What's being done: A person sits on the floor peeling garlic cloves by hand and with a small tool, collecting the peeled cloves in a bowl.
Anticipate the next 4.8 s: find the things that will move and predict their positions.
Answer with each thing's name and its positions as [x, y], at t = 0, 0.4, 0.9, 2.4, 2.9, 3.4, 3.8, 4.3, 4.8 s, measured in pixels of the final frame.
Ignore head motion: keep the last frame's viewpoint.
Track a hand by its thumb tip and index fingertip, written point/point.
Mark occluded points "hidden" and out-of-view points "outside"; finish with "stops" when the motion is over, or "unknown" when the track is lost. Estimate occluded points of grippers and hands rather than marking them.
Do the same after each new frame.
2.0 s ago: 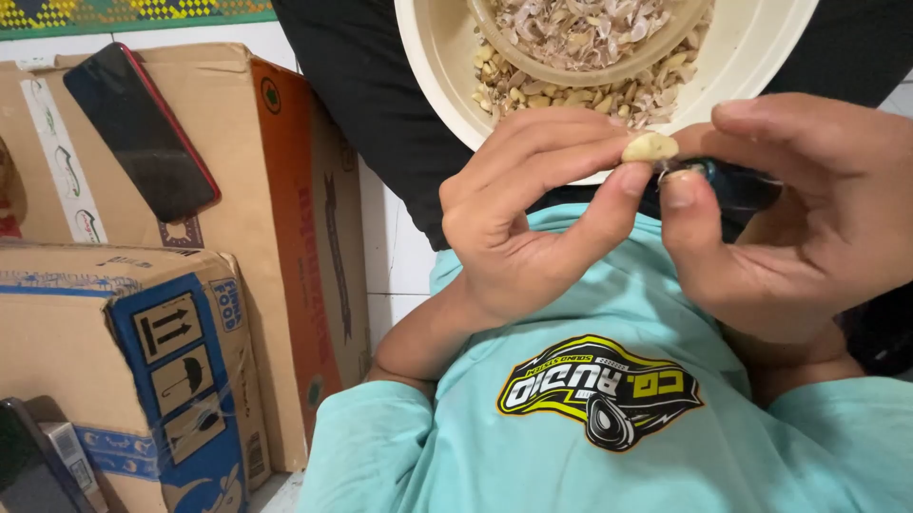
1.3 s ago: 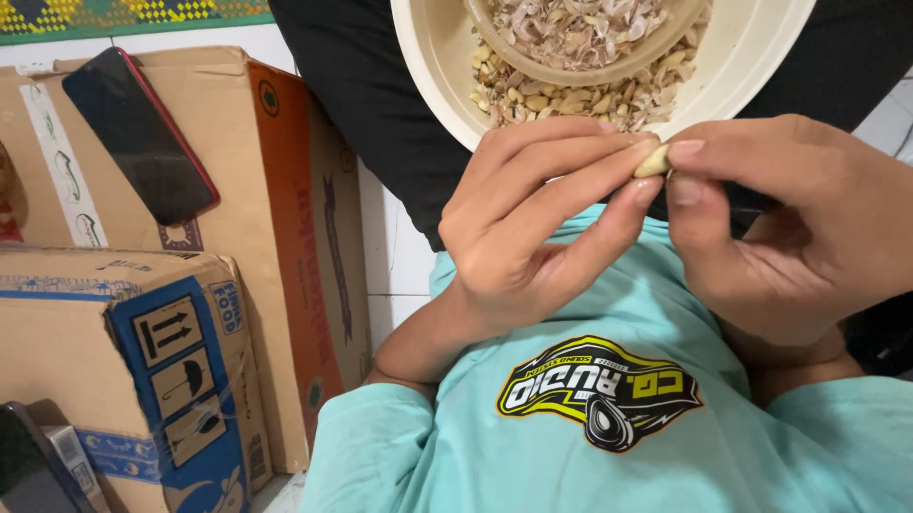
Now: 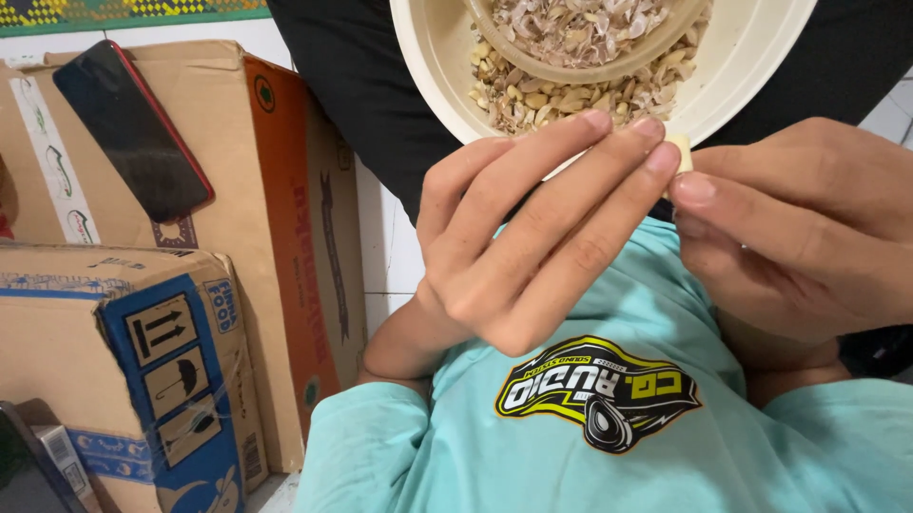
peeled garlic clove: [680, 154] [683, 158] [681, 179] [684, 199] [674, 212] [669, 213] [658, 168] [645, 185] [647, 177]
small blue-handled knife: hidden hidden hidden [790, 236] [777, 239] [754, 228] [736, 219] [715, 209] [709, 196]
left hand: [635, 181]/[667, 147] [640, 202]/[670, 169] [634, 198]/[665, 186] [659, 227]/[652, 213] [676, 244]/[614, 138] [659, 245]/[573, 72] [635, 210]/[611, 96] [621, 201]/[571, 113] [619, 192]/[582, 115]
right hand: [692, 198]/[691, 178] [693, 209]/[696, 187] [750, 188]/[749, 185] [734, 184]/[715, 154] [721, 185]/[699, 159] [696, 238]/[692, 189] [693, 184]/[690, 158] [674, 194]/[709, 158] [681, 155]/[686, 146]

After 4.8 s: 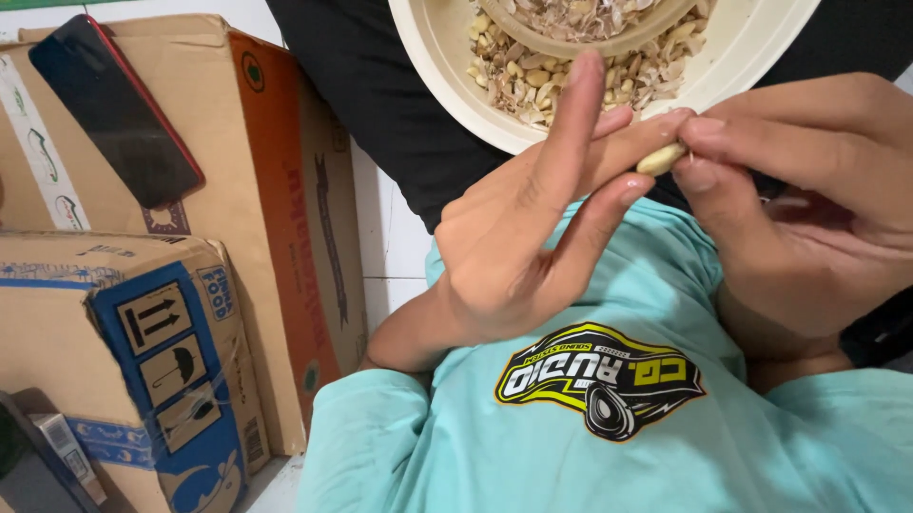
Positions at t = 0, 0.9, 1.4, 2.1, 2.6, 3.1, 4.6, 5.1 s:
peeled garlic clove: [660, 158] [651, 147] [653, 149] [647, 142] [640, 134] [647, 140] [660, 156] [666, 157]
small blue-handled knife: [726, 178] [714, 155] [715, 161] [716, 169] [728, 165] [740, 161] [753, 179] [732, 170]
left hand: [630, 174]/[593, 90] [621, 158]/[584, 77] [625, 161]/[602, 86] [621, 154]/[603, 88] [610, 143]/[554, 41] [622, 151]/[552, 49] [634, 171]/[619, 92] [640, 170]/[594, 69]
right hand: [697, 133]/[703, 124] [667, 165]/[733, 109] [661, 142]/[690, 133] [647, 153]/[682, 111] [735, 94]/[732, 89] [734, 146]/[771, 81] [698, 130]/[700, 135] [695, 146]/[722, 128]

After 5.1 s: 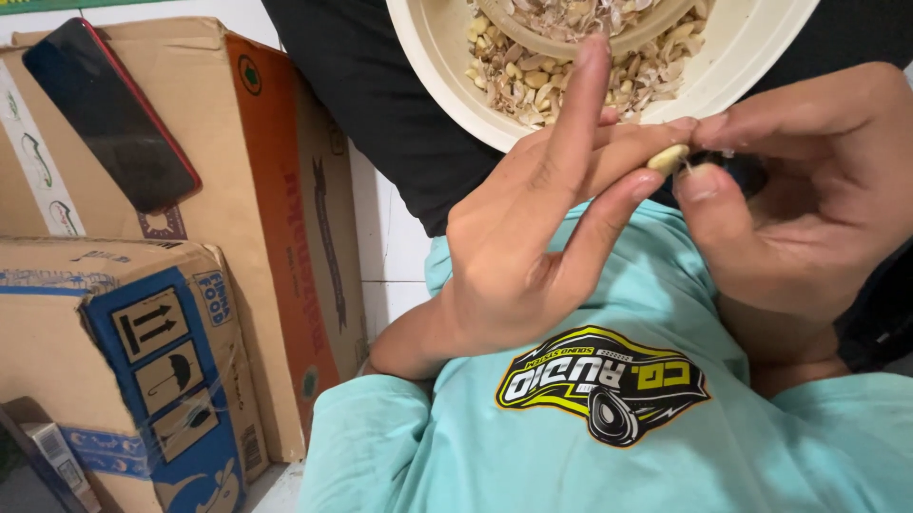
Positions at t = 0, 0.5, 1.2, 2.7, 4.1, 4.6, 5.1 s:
peeled garlic clove: [668, 158] [656, 156] [647, 156] [653, 141] [638, 87] hidden hidden
small blue-handled knife: [733, 171] [736, 176] [722, 177] [758, 170] [709, 118] outside outside
left hand: [641, 172]/[595, 70] [634, 172]/[614, 105] [622, 172]/[576, 94] [627, 158]/[635, 120] [616, 104]/[615, 67] unknown
right hand: [696, 147]/[722, 129] [687, 141]/[701, 125] [683, 148]/[703, 126] [642, 146]/[701, 142] [727, 65]/[702, 65] outside outside

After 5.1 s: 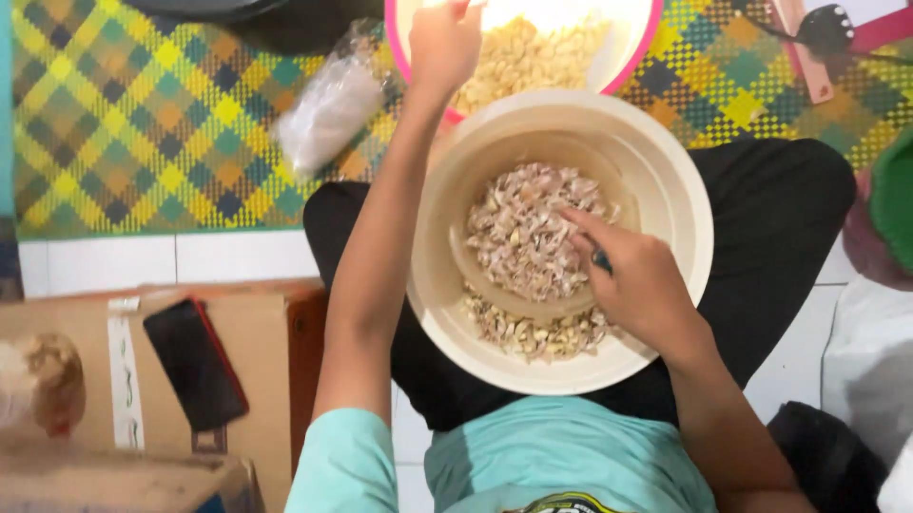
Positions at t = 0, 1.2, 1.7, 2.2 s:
small blue-handled knife: [601, 261] [449, 180] [456, 177] [459, 178]
left hand: [474, 8]/[471, 7] [454, 201]/[455, 179] [466, 195]/[465, 173] [465, 198]/[468, 178]
right hand: [578, 251]/[561, 219] [820, 33]/[849, 23] unknown

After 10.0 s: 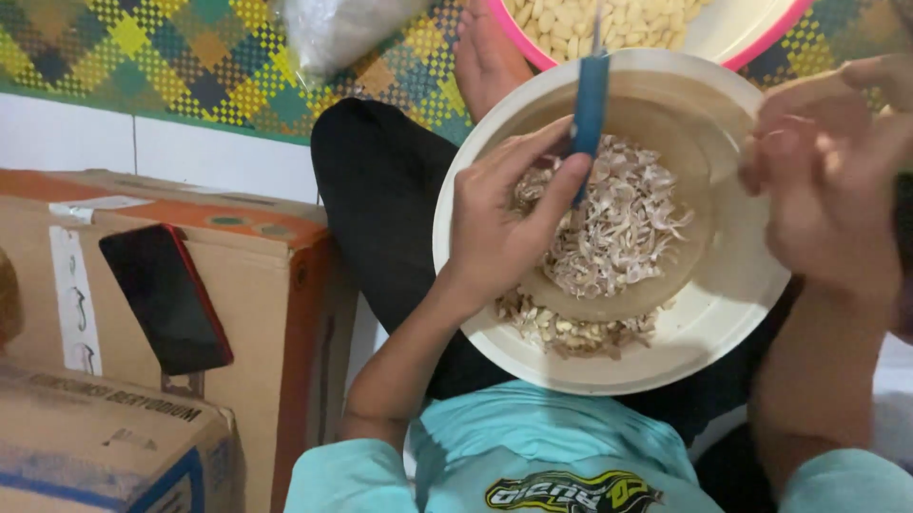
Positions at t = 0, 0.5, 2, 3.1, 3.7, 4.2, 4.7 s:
small blue-handled knife: [589, 107] [785, 174] [712, 203] [710, 206] [705, 201] stops
left hand: [584, 164]/[573, 118] [621, 171]/[625, 140] [639, 342]/[604, 321] [658, 313]/[662, 301] [652, 341]/[658, 344] [645, 350]/[659, 353] [643, 358]/[650, 363]
right hand: [776, 127]/[838, 86] [851, 104]/[803, 117] [634, 206]/[659, 182] [659, 196]/[662, 183] [655, 192]/[658, 177] stops

